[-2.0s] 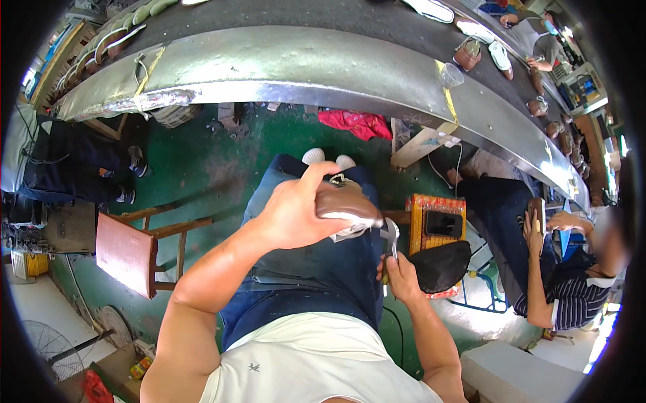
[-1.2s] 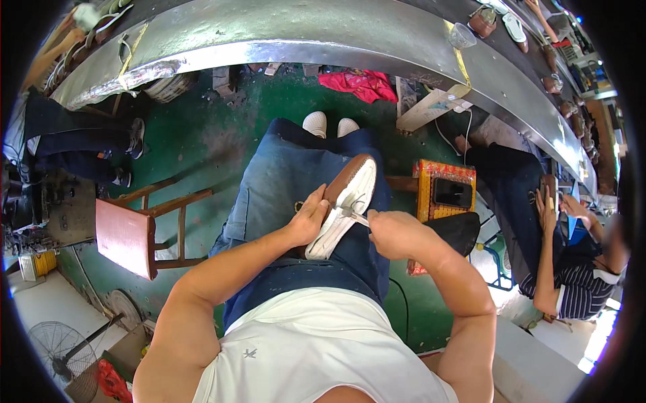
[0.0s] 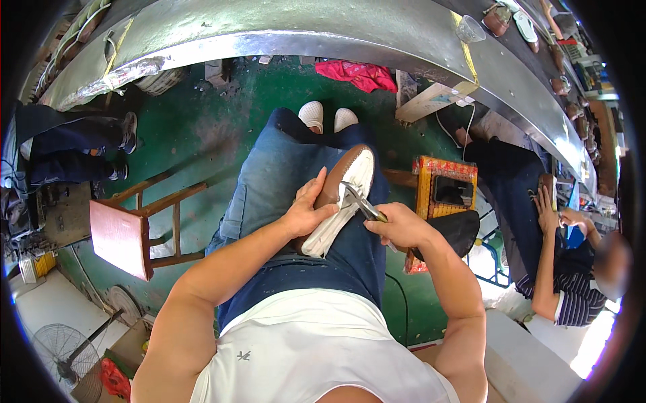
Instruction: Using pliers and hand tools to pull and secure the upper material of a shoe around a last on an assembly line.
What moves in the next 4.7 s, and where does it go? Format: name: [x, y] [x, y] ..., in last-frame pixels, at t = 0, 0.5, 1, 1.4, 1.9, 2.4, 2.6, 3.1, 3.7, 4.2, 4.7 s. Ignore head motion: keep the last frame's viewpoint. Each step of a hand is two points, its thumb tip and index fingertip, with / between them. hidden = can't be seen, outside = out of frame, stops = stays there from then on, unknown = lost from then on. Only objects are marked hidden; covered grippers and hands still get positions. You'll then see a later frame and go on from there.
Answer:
metal lasting pliers: [367, 209] [359, 208] [359, 220] [373, 182] [363, 201] [380, 212] [381, 221] [364, 203] [364, 203] [364, 203] hidden
brown loafer on a last: [338, 201] [337, 198] [341, 202] [340, 202] [340, 206] [333, 200] [340, 150] [321, 86] outside outside outside
left hand: [335, 210]/[322, 170] [329, 205]/[326, 169] [332, 207]/[342, 176] [336, 207]/[348, 180] [326, 226]/[316, 187] [324, 219]/[317, 181] [313, 172]/[335, 151] [279, 98]/[319, 102] outside outside outside
right hand: [370, 228]/[374, 225] [351, 219]/[353, 225] [353, 225]/[349, 231] [368, 193]/[370, 202] [360, 211]/[369, 214] [382, 220]/[372, 228] [378, 234]/[380, 236] [469, 119]/[476, 108] [490, 76]/[505, 79] [491, 82]/[506, 80] [495, 89]/[507, 81]

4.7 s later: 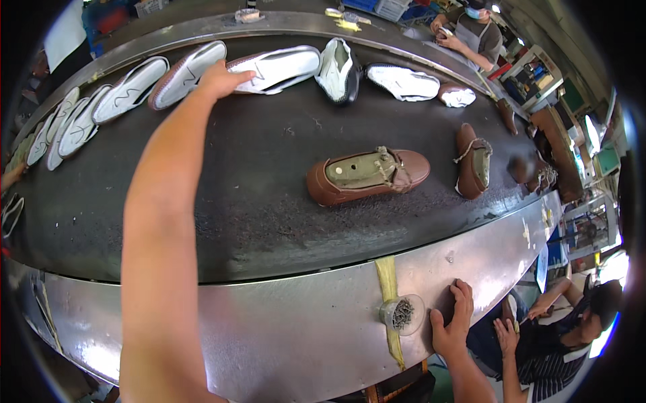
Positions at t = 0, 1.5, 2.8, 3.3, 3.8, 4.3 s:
metal lasting pliers: hidden [305, 397] outside [279, 394] outside [284, 389]
brown loafer on a last: [275, 70] [122, 318] outside outside outside outside
brown loafer on a last: [187, 75] [70, 298] [86, 333] stops
left hand: [256, 74]/[230, 68] [136, 292]/[119, 253] outside outside outside outside
right hand: [435, 314]/[454, 290] outside outside outside outside outside

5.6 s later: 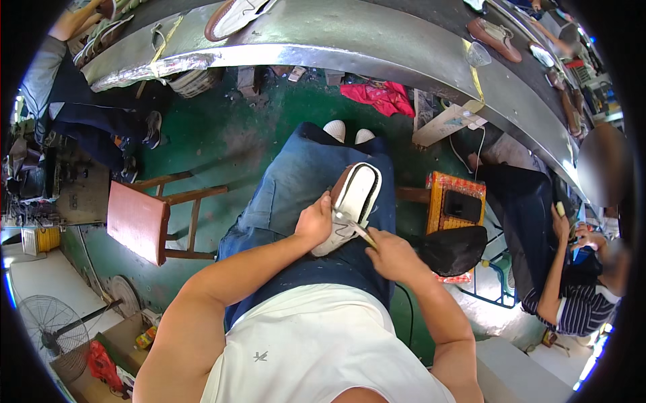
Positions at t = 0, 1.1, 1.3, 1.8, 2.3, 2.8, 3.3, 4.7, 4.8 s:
metal lasting pliers: [360, 232] [373, 195] [361, 212] [396, 225] [379, 234] [368, 221] [376, 211] stops
brown loafer on a last: [346, 207] [348, 209] [346, 210] [358, 181] [355, 209] stops
left hand: [324, 195]/[325, 193] [335, 218]/[324, 195] [333, 225]/[322, 196] [338, 199]/[339, 143] [337, 216]/[341, 201] [338, 201]/[345, 191] [350, 208]/[342, 182] [341, 234]/[338, 194] [339, 238]/[336, 199]
right hand: [369, 251]/[374, 236] [377, 213]/[382, 221] [370, 228]/[375, 234] [393, 236]/[386, 243] [385, 257]/[386, 243] [376, 240]/[381, 234] [382, 227]/[385, 216] [374, 225]/[381, 228] [374, 227]/[379, 230]

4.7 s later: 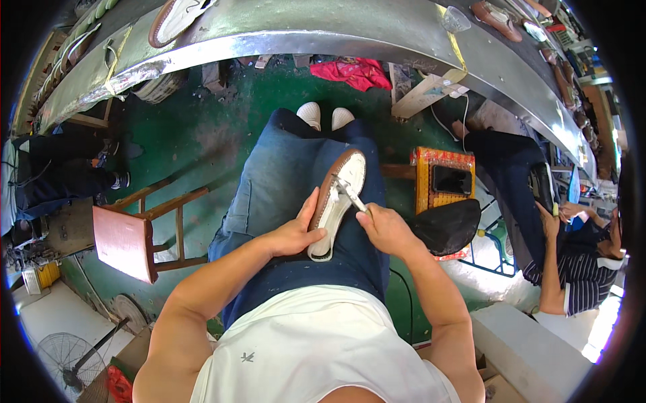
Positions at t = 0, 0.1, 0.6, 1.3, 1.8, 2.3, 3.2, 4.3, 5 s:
metal lasting pliers: [354, 198] [350, 203] [354, 196] [388, 164] [401, 116] [392, 137] [254, 275] [329, 298] [352, 290]
brown loafer on a last: [336, 205] [333, 203] [333, 203] outside outside outside stops
brown loafer on a last: [182, 18] [182, 18] [182, 18] [182, 18] [182, 18] [179, 38] [304, 203] [302, 172] [316, 184]
left hand: [324, 227]/[315, 186] [323, 232]/[314, 190] [323, 229]/[313, 187] [297, 10]/outside outside outside [289, 188]/[285, 149] [289, 188]/[257, 137] [287, 184]/[282, 160]
right hand: [357, 215]/[366, 216] [357, 217]/[364, 219] [358, 201]/[363, 215] [378, 191]/[363, 203] [389, 165]/[371, 181] [381, 173]/[364, 190] [336, 238]/[326, 233] [355, 248]/[352, 225] [341, 206]/[319, 183]

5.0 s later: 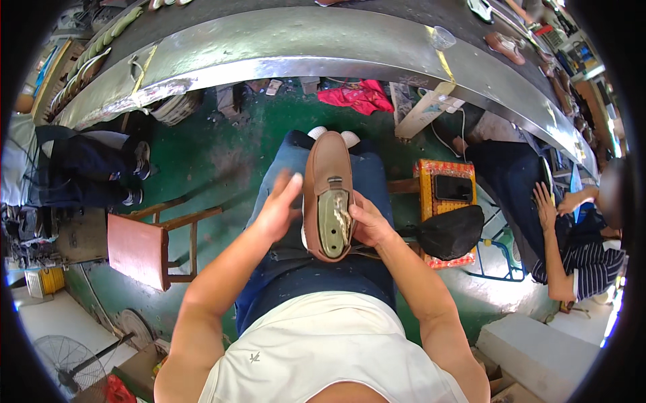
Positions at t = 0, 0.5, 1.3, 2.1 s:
brown loafer on a last: [328, 196] [316, 206] [343, 201] [342, 201]
left hand: [304, 188]/[299, 170] [300, 185]/[314, 180] [327, 169]/[344, 179] [323, 175]/[328, 175]
right hand: [352, 206]/[332, 191] [329, 253]/[341, 244] [354, 187]/[341, 192] [353, 194]/[341, 197]

